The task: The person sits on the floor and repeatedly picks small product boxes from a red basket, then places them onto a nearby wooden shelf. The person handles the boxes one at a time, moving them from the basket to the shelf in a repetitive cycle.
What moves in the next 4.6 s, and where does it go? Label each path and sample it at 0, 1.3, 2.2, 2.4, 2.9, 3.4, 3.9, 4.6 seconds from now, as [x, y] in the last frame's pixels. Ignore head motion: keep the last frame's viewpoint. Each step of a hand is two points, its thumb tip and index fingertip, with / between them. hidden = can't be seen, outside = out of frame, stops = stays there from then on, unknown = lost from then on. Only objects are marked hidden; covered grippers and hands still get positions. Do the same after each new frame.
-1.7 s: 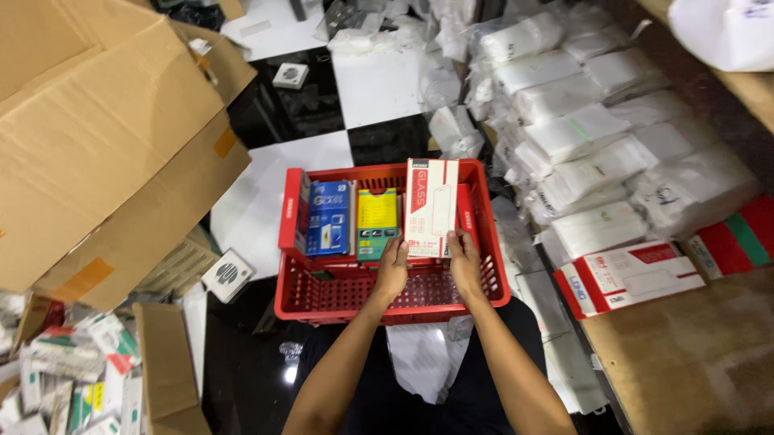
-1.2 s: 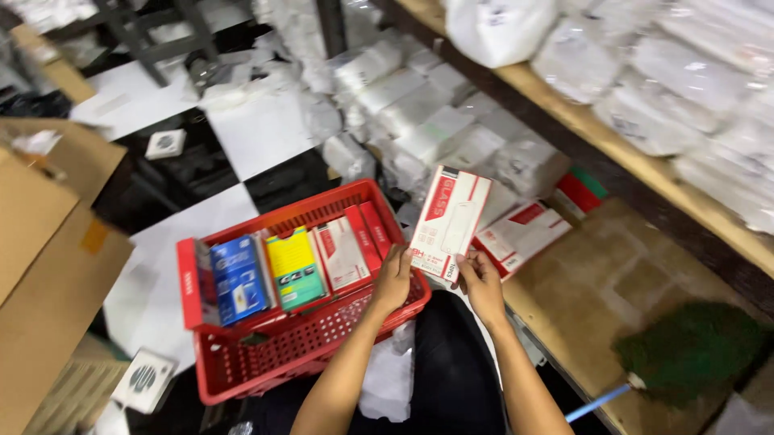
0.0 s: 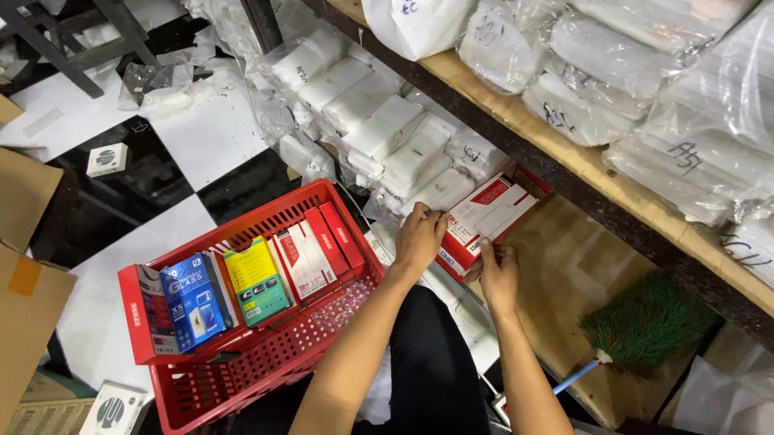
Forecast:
white and red glass protector box: [487, 213] [439, 249] stops
yellow and green glass protector box: [256, 282] [256, 282] [256, 282] [251, 281] [252, 285] [245, 284] [253, 282] [248, 260]
left hand: [447, 218]/[440, 218] [244, 321]/[234, 312] [264, 332]/[240, 312] [261, 329]/[234, 311] [267, 329]/[236, 311] [262, 327]/[240, 297] [266, 327]/[235, 299] [233, 310]/[219, 298]
right hand: [485, 241]/[485, 251] [253, 314]/[266, 298] [243, 305]/[261, 299] [254, 312]/[270, 303] [250, 292]/[265, 298] [243, 299]/[263, 295] [262, 319]/[271, 306] [262, 300]/[261, 280]

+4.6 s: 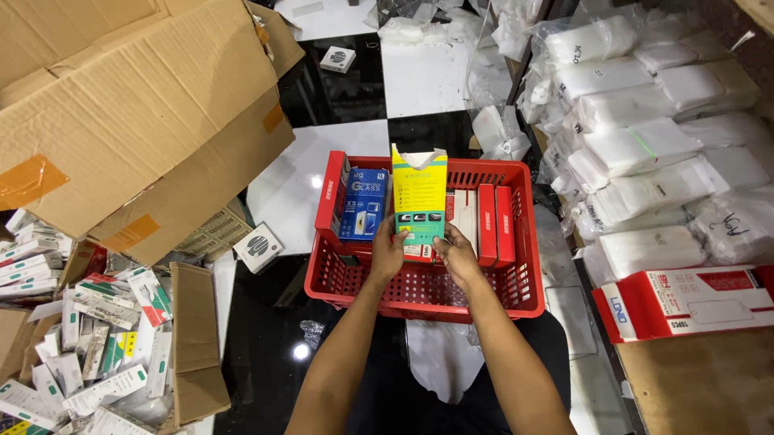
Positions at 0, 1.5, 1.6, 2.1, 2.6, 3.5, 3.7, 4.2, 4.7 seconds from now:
yellow and green glass protector box: [420, 197] [430, 198] [431, 199] [444, 208] [558, 222] [735, 295] [744, 292] stops
left hand: [406, 232]/[399, 216] [416, 241]/[405, 217] [415, 241]/[403, 217] [426, 244]/[418, 218] [505, 250]/[508, 224] [674, 275]/[681, 263] [683, 279]/[684, 265] [689, 276]/[677, 267] [679, 277]/[671, 268]
right hand: [435, 239]/[439, 222] [439, 227]/[457, 203] [440, 229]/[457, 203] [447, 236]/[471, 209] [547, 270]/[589, 252] [695, 315]/[729, 327] [693, 316]/[741, 329] [674, 317]/[722, 331] [673, 316]/[711, 329]

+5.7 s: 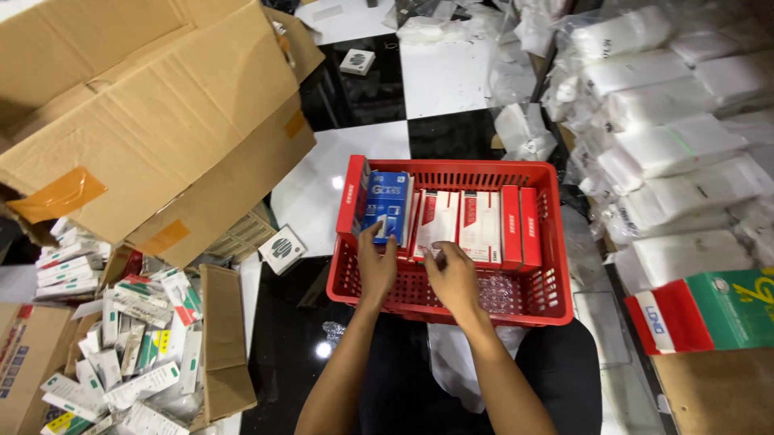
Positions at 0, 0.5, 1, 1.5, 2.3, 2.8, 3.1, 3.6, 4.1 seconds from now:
blue glass protector box: [386, 207] [383, 207] [387, 210] [388, 214] [450, 231] [448, 228] [453, 227] [550, 218] [735, 259]
left hand: [394, 241]/[384, 225] [394, 252]/[365, 235] [404, 256]/[373, 239] [387, 252]/[368, 245] [441, 267]/[435, 239] [443, 266]/[436, 238] [446, 265]/[439, 237] [535, 259]/[539, 225] [705, 281]/[712, 258]
right hand: [426, 254]/[432, 248] [392, 270]/[400, 242] [401, 256]/[406, 240] [396, 244]/[407, 241] [477, 267]/[482, 243] [480, 266]/[483, 245] [484, 266]/[489, 246] [581, 274]/[594, 251] [749, 334]/[748, 329]

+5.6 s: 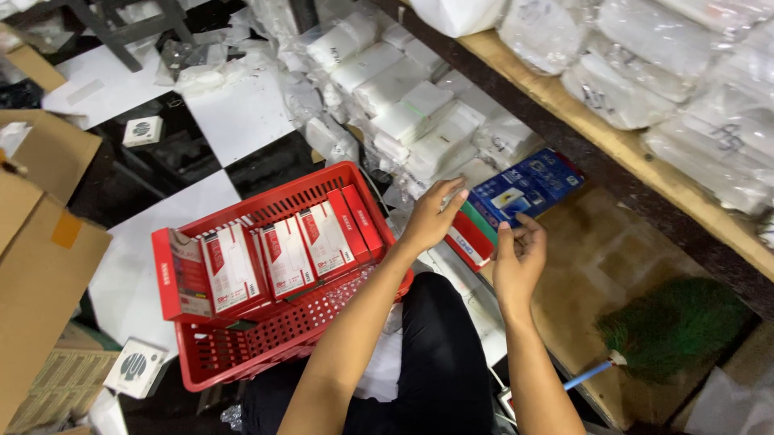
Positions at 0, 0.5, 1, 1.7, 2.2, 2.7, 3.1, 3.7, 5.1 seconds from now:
white and red box with handwritten sticker: [230, 266] [230, 266] [215, 277] [219, 275] [283, 259] [287, 262] [285, 262] [284, 256] [515, 199]
left hand: [463, 192]/[463, 180] [318, 244]/[319, 231] [228, 310]/[215, 304] [225, 310]/[206, 313] [275, 302]/[257, 283] [280, 304]/[261, 284] [279, 303]/[262, 284] [276, 298]/[259, 280] [486, 192]/[480, 199]
right hand: [507, 225]/[518, 218] [354, 249]/[357, 241] [245, 300]/[256, 292] [239, 306]/[253, 293] [301, 289]/[302, 265] [303, 290]/[303, 266] [303, 289]/[304, 265] [304, 286]/[304, 265] [506, 232]/[507, 249]

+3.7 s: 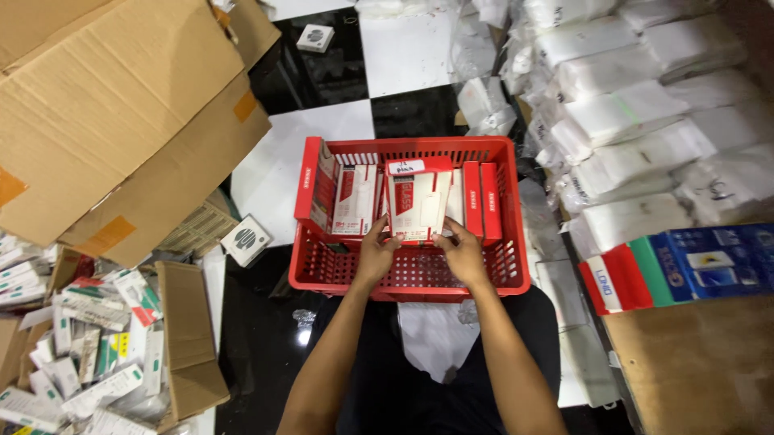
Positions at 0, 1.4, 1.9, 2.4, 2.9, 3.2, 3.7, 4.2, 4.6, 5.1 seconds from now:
white and red glass protector box: [628, 278] [628, 278] [628, 278] [628, 278] [635, 274] [651, 270] [667, 267] [680, 264] [682, 264] [690, 260]
yellow and green glass protector box: [651, 272] [651, 272] [651, 272] [651, 272] [656, 264] [675, 262] [692, 258] [703, 257] [705, 256] [713, 254]
blue glass protector box: [714, 261] [714, 261] [714, 261] [714, 261] [645, 258] [666, 257] [683, 256] [691, 254] [699, 252] [708, 250]
white and red box with handwritten sticker: [418, 201] [725, 246] [725, 239] [711, 247] [721, 245] [730, 244] [723, 246] [730, 244] [734, 243] [745, 237]
red and white box with blue-lettered label: [601, 285] [601, 285] [601, 285] [601, 285] [615, 280] [631, 276] [647, 273] [660, 270] [662, 269] [667, 266]
left hand: [403, 237]/[393, 213] [720, 227]/[694, 230] [722, 220]/[697, 223] [605, 285]/[597, 257] [604, 296]/[605, 273] [617, 300]/[618, 267] [643, 289]/[635, 262] [660, 292]/[649, 257] [651, 296]/[650, 257] [658, 298]/[647, 266]
right hand: [436, 237]/[443, 217] [719, 282]/[703, 299] [729, 278]/[697, 290] [616, 306]/[644, 306] [625, 296]/[659, 300] [645, 295]/[674, 298] [662, 286]/[685, 291] [675, 283]/[698, 286] [678, 284]/[702, 285] [707, 276]/outside

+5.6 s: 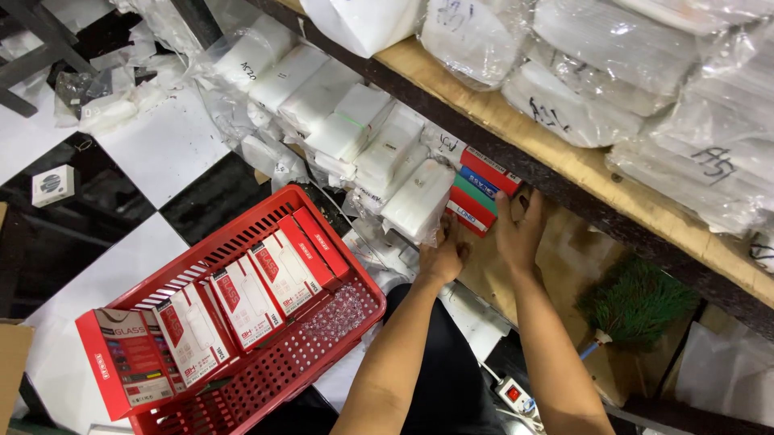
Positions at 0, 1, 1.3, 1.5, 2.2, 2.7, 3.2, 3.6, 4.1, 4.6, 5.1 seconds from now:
white and red glass protector box: [472, 208] [479, 194] stops
yellow and green glass protector box: [475, 195] [485, 182] stops
blue glass protector box: [480, 184] [491, 174] [496, 173] [495, 173] [499, 171] [499, 171] hidden hidden hidden hidden hidden
white and red box with handwritten sticker: [490, 170] hidden hidden hidden [502, 155] [502, 155] hidden hidden hidden hidden hidden
red and white box with blue-lettered label: [467, 217] [472, 203] [478, 202] stops
red glass protector box with dark print: [125, 360] [125, 360] [125, 360] [125, 360] [125, 360] [125, 360] [125, 360] [99, 362] [96, 364] [95, 403] [95, 403]
white and red glass protector box: [191, 332] [191, 332] [191, 332] [191, 332] [191, 332] [191, 332] [191, 332] [191, 332] [191, 332] [201, 319] [187, 318]
left hand: [471, 249]/[456, 216] [475, 223]/[465, 205] [475, 222]/[464, 205] [480, 221]/[463, 203] [486, 224]/[457, 198] [405, 288]/[402, 265] [222, 364]/[205, 345] [114, 420]/[88, 422] [133, 399]/[112, 414] [218, 380]/[167, 365] [206, 374]/[159, 360]
right hand: [499, 197]/[532, 177] [481, 211]/[492, 205] [485, 207]/[495, 202] [485, 208]/[496, 204] [481, 214]/[497, 207] [420, 257]/[430, 247] [239, 336]/[232, 326] [186, 396]/[187, 377] [170, 400]/[183, 378] [209, 353]/[216, 335] [211, 354]/[207, 332]

